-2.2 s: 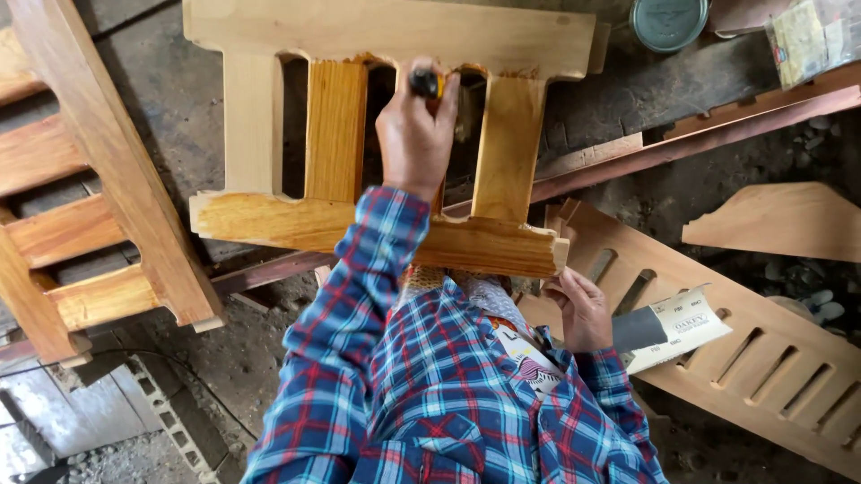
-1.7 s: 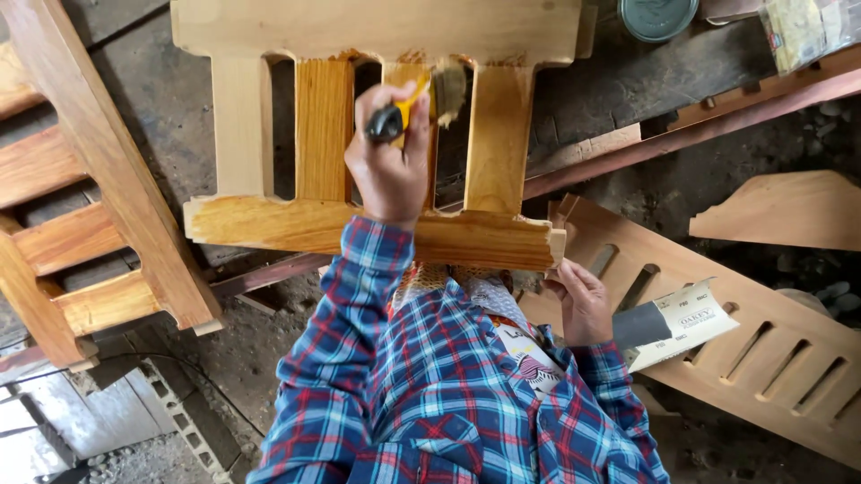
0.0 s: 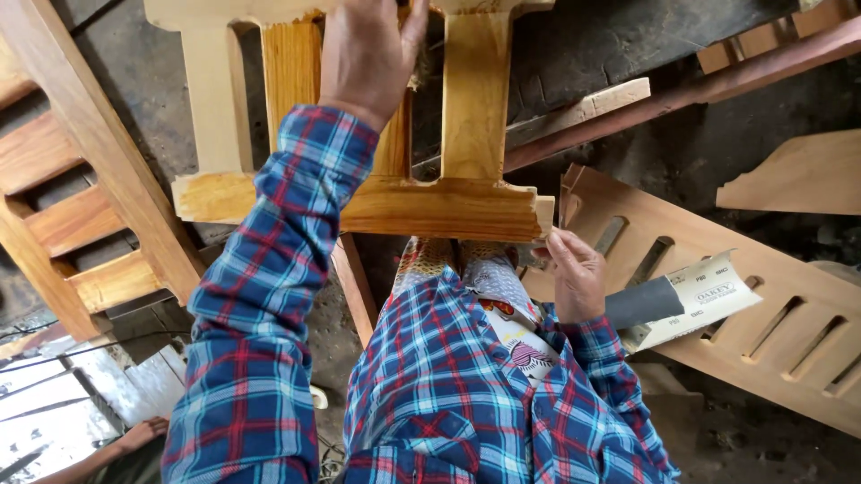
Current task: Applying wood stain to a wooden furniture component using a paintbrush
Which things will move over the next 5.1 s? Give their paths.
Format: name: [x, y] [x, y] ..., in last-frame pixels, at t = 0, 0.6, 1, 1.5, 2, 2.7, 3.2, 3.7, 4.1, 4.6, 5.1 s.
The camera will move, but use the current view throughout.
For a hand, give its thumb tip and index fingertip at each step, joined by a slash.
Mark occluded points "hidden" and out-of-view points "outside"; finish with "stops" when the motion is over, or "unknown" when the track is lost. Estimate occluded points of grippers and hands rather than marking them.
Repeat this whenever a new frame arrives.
paintbrush with yellow and black handle: hidden [212, 130] [179, 198] [140, 175] [130, 127] [115, 53] [138, 128] [122, 195] [71, 100] [119, 182] [88, 89]
right hand: [552, 237]/[543, 232] [556, 223]/[550, 215] [549, 215]/[545, 209] [537, 252]/[532, 247] [517, 266]/[516, 263] [498, 258]/[498, 254] [488, 256]/[489, 253] [483, 257]/[485, 254] [481, 256]/[479, 251] [464, 251]/[467, 250] [480, 260]/[481, 258]

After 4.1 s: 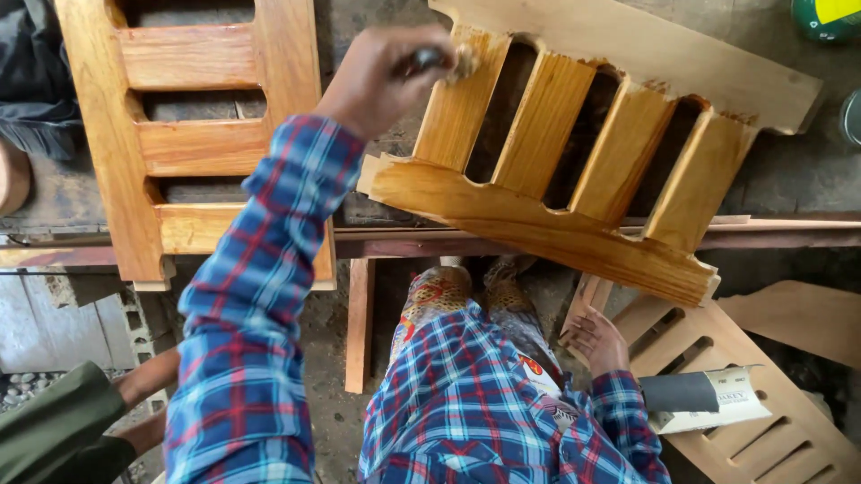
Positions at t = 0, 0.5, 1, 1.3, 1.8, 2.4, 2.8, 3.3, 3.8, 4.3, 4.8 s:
paintbrush with yellow and black handle: [439, 60] [423, 155] [463, 57] [458, 152] [485, 67] [427, 57] [395, 177] [439, 125] [494, 121] [508, 141] [546, 21]
left hand: [451, 76]/[454, 75] [429, 173]/[439, 166] [473, 76]/[473, 74] [457, 175]/[475, 163] [487, 87]/[487, 94] [431, 73]/[432, 68] [408, 181]/[408, 177] [448, 125]/[445, 122] [515, 118]/[501, 114] [525, 142]/[510, 133] [563, 41]/[546, 37]
right hand: [598, 315]/[585, 308] [590, 307]/[578, 304] [592, 318]/[581, 314] [582, 312]/[573, 307] [589, 317]/[575, 313] [588, 314]/[576, 308] [581, 301]/[573, 296] [591, 311]/[582, 306] [663, 311]/[643, 304] [724, 307]/[699, 298] [711, 329]/[704, 319]

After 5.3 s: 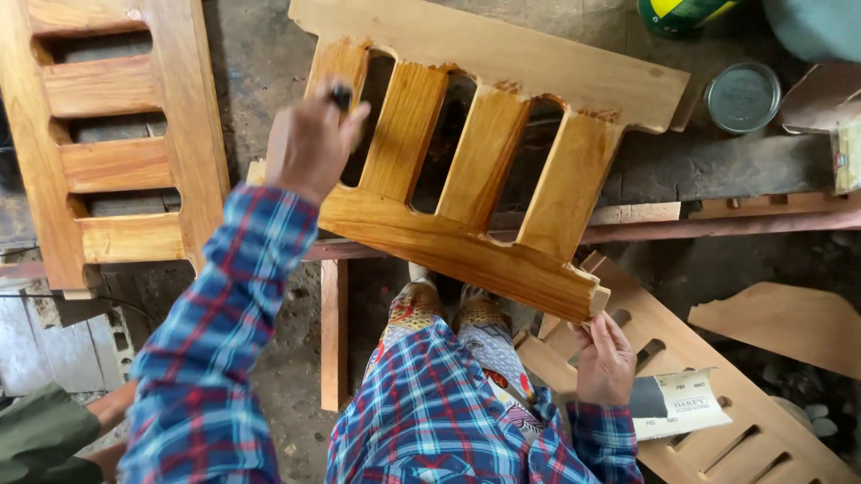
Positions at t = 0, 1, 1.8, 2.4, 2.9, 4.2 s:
paintbrush with yellow and black handle: [343, 102] hidden [335, 171] [349, 159] [325, 51] [331, 246]
small wooden panel with four slats: [447, 145] [448, 141] [454, 135] [458, 134] [459, 133] [472, 135]
right hand: [598, 319]/[592, 305] [610, 311]/[600, 302] [624, 306]/[618, 298] [627, 306]/[622, 300] [625, 294]/[612, 294] [622, 272]/[617, 273]

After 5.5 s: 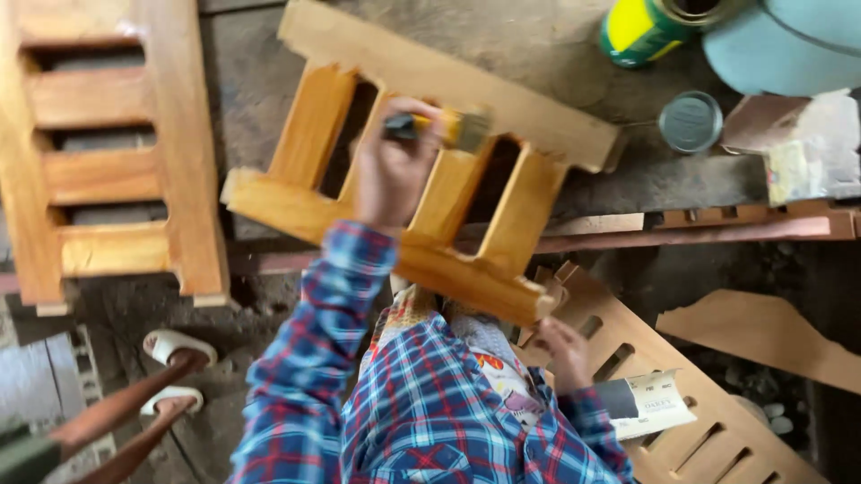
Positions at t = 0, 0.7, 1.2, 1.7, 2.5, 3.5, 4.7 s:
paintbrush with yellow and black handle: [433, 128] [389, 38] [546, 119] [449, 71] [380, 32] [353, 42] [543, 150]
small wooden panel with four slats: [414, 164] [433, 167] [426, 164] [428, 163] [431, 168] [409, 163] [418, 161]
left hand: [440, 121]/[433, 118] [405, 31]/[400, 41] [552, 118]/[560, 104] [441, 55]/[439, 60] [384, 22]/[385, 30] [346, 45]/[358, 45] [550, 164]/[558, 150]
right hand: [542, 320]/[545, 314] [532, 328]/[525, 320] [531, 331]/[525, 323] [531, 326]/[524, 320] [527, 331]/[522, 324] [537, 329]/[531, 326] [528, 325]/[530, 317]

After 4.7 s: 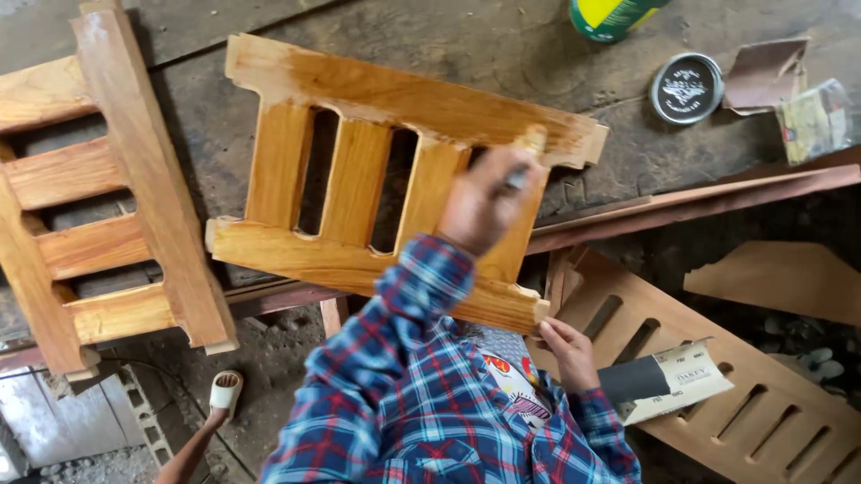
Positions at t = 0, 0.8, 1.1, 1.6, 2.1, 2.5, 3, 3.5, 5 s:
paintbrush with yellow and black handle: [522, 164] [609, 161] [412, 104] [626, 130] [576, 154] [469, 146] [565, 163] [408, 120] [234, 76]
left hand: [532, 177]/[537, 163] [625, 158]/[620, 160] [415, 97]/[414, 103] [644, 129]/[635, 129] [582, 142]/[577, 144] [470, 136]/[466, 137] [566, 149]/[554, 149] [410, 100]/[400, 101] [223, 61]/[216, 65]
right hand: [543, 327]/[544, 318] [542, 328]/[539, 317] [538, 327]/[535, 316] [543, 329]/[531, 319] [540, 328]/[536, 317] [538, 329]/[537, 318] [546, 325]/[543, 313] [568, 338]/[565, 324] [571, 334]/[568, 322]

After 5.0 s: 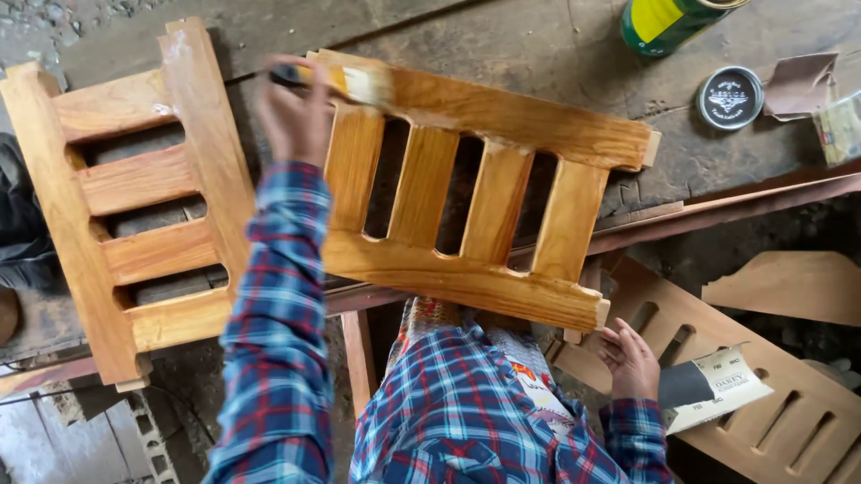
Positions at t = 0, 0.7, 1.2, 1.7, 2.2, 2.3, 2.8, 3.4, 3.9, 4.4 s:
paintbrush with yellow and black handle: [328, 79] [462, 83] [270, 54] [461, 121] [291, 71] [354, 95] [295, 60] [457, 146] [285, 88] [594, 153]
left hand: [321, 66]/[314, 69] [476, 85]/[470, 87] [393, 84]/[390, 83] [479, 119]/[473, 115] [296, 66]/[300, 76] [353, 76]/[360, 95] [296, 50]/[293, 54] [466, 149]/[461, 148] [291, 74]/[290, 79] [608, 150]/[608, 153]
right hand: [624, 332]/[617, 322] [609, 322]/[598, 315] [616, 320]/[603, 314] [617, 327]/[600, 318] [630, 333]/[611, 317] [624, 334]/[609, 319] [608, 338]/[600, 325] [608, 333]/[597, 318] [639, 333]/[628, 321] [666, 308]/[654, 296]

